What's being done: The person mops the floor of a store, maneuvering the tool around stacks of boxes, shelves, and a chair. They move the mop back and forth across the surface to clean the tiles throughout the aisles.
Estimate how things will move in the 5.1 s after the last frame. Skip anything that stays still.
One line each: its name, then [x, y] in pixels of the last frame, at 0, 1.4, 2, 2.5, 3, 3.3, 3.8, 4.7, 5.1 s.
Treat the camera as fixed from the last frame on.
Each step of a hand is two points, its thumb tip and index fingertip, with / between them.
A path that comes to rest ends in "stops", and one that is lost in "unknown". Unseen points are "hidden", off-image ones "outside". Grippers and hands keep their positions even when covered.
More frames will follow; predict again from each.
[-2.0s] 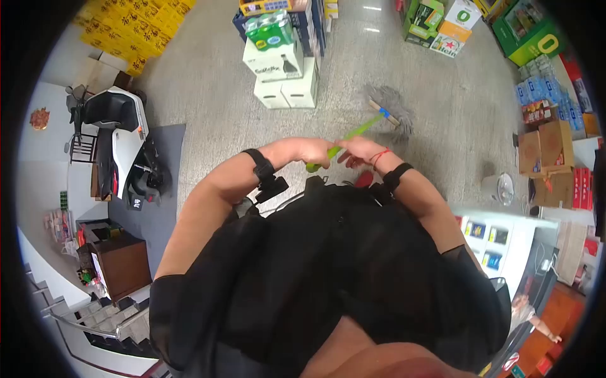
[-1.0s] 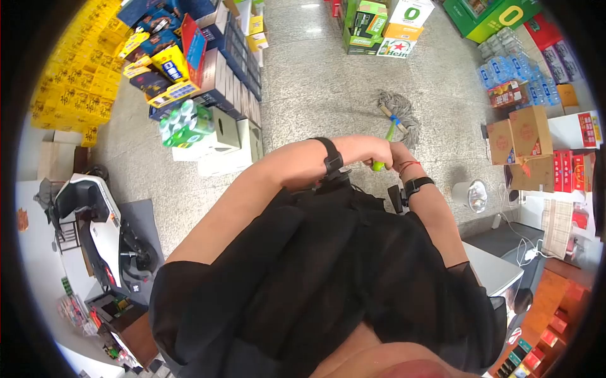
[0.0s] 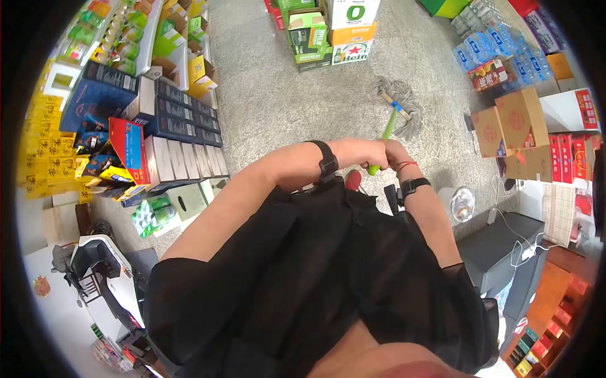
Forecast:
string mop with green handle: [390, 125] [450, 37] [479, 33] [476, 14] outside outside outside outside outside
left hand: [384, 169]/[379, 167] [467, 53]/[463, 52] [494, 52]/[489, 52] [490, 28]/[486, 28] [472, 5]/[470, 7] outside outside outside outside
right hand: [377, 139]/[376, 148] [446, 49]/[444, 55] [476, 45]/[474, 49] [473, 22]/[473, 27] [459, 2]/[459, 7] outside outside outside outside

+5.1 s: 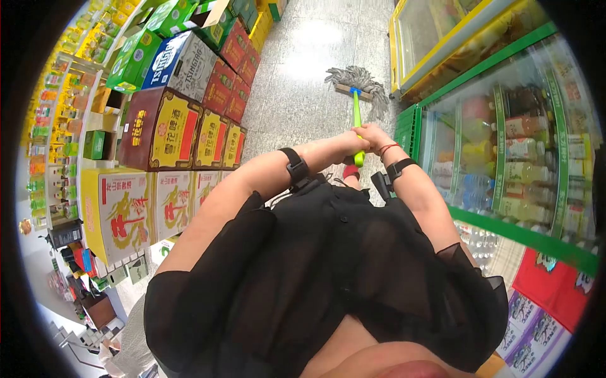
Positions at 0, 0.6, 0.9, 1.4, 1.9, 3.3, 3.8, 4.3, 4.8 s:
string mop with green handle: [357, 112] [389, 45] [388, 25] outside outside outside outside outside outside
left hand: [368, 150]/[368, 147] [405, 68]/[402, 70] [404, 45]/[401, 46] [389, 2]/[387, 4] outside outside outside outside outside
right hand: [352, 128]/[352, 133] [381, 63]/[382, 71] [384, 40]/[384, 46] [373, 5]/[373, 11] outside outside outside outside outside

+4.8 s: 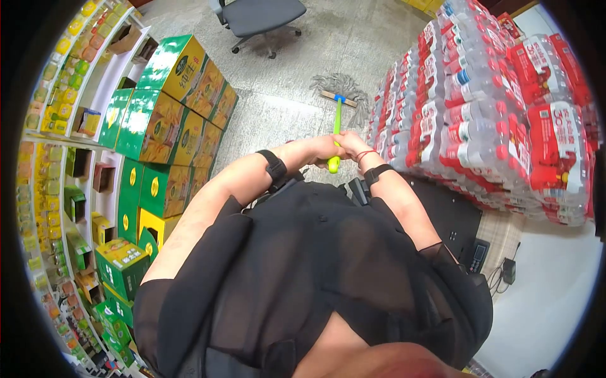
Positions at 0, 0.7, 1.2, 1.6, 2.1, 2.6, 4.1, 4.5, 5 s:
string mop with green handle: [337, 118] [341, 41] [365, 16] [384, 0] outside outside outside outside outside
left hand: [349, 156]/[345, 159] [358, 61]/[355, 65] [376, 28]/[373, 32] [392, 7]/[388, 10] outside outside outside outside outside
right hand: [331, 134]/[332, 140] [348, 57]/[344, 62] [363, 26]/[360, 31] [377, 9]/[378, 14] outside/[384, 3] outside outside outside outside

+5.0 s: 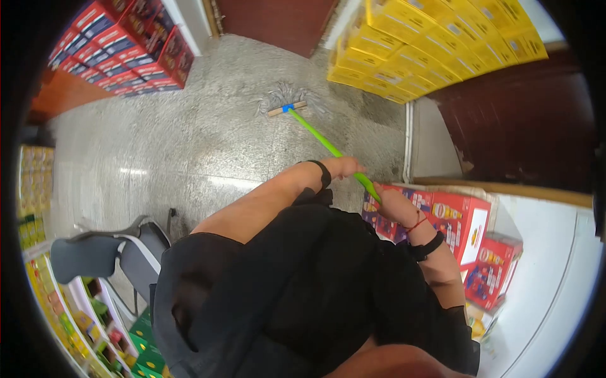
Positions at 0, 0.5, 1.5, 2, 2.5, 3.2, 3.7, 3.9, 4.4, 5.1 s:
string mop with green handle: [317, 135] [268, 78] [190, 75] [127, 100] [106, 102] [80, 98] [64, 111] [56, 119] [51, 121] [48, 112]
left hand: [365, 170]/[359, 170] [314, 91]/[312, 94] [243, 49]/[243, 56] [160, 73]/[164, 80] [131, 77]/[133, 82] [97, 84]/[98, 90] [79, 92]/[82, 97] [68, 101]/[71, 105] [62, 103]/[64, 108] [61, 109]/[62, 104]
right hand: [385, 203]/[378, 186] [334, 108]/[323, 95] [265, 35]/[247, 35] [153, 73]/[153, 69] [120, 76]/[117, 74] [88, 80]/[89, 81] [71, 93]/[71, 94] [61, 104]/[62, 104] [55, 107]/[56, 106] [46, 104]/[47, 104]

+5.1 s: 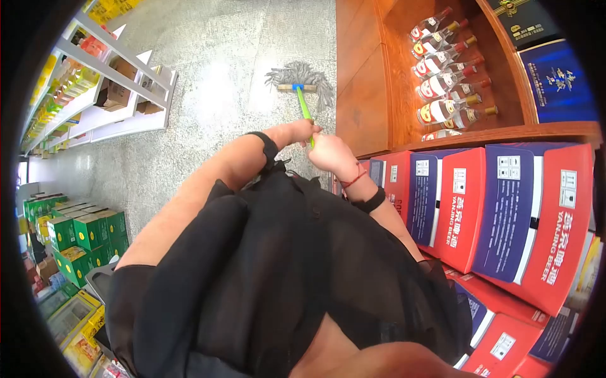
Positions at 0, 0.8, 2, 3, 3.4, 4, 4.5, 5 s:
string mop with green handle: [304, 107] [289, 27] outside outside outside outside outside outside
left hand: [307, 141]/[319, 133] [317, 49]/[309, 54] outside outside outside outside outside outside
right hand: [314, 149]/[316, 144] [304, 48]/[306, 44] outside outside outside outside outside outside

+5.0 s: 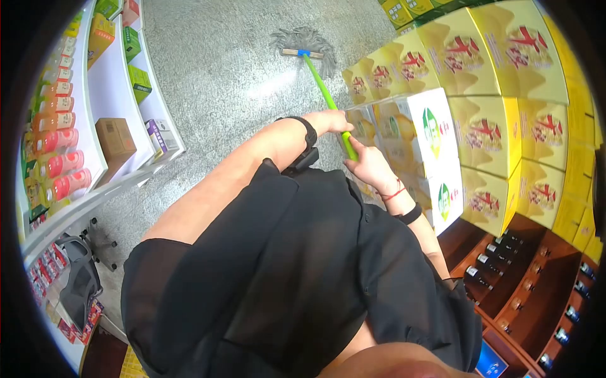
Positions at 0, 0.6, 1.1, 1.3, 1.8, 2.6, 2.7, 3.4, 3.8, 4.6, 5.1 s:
string mop with green handle: [321, 84] [324, 27] outside outside outside outside outside outside outside hidden hidden
left hand: [353, 130]/[341, 116] [357, 67]/[344, 61] [372, 13]/[360, 12] [367, 5]/[358, 4] outside outside outside outside outside unknown
right hand: [349, 163]/[354, 140] [357, 78]/[358, 62] [382, 13]/[380, 10] [379, 3]/outside outside outside outside outside outside unknown

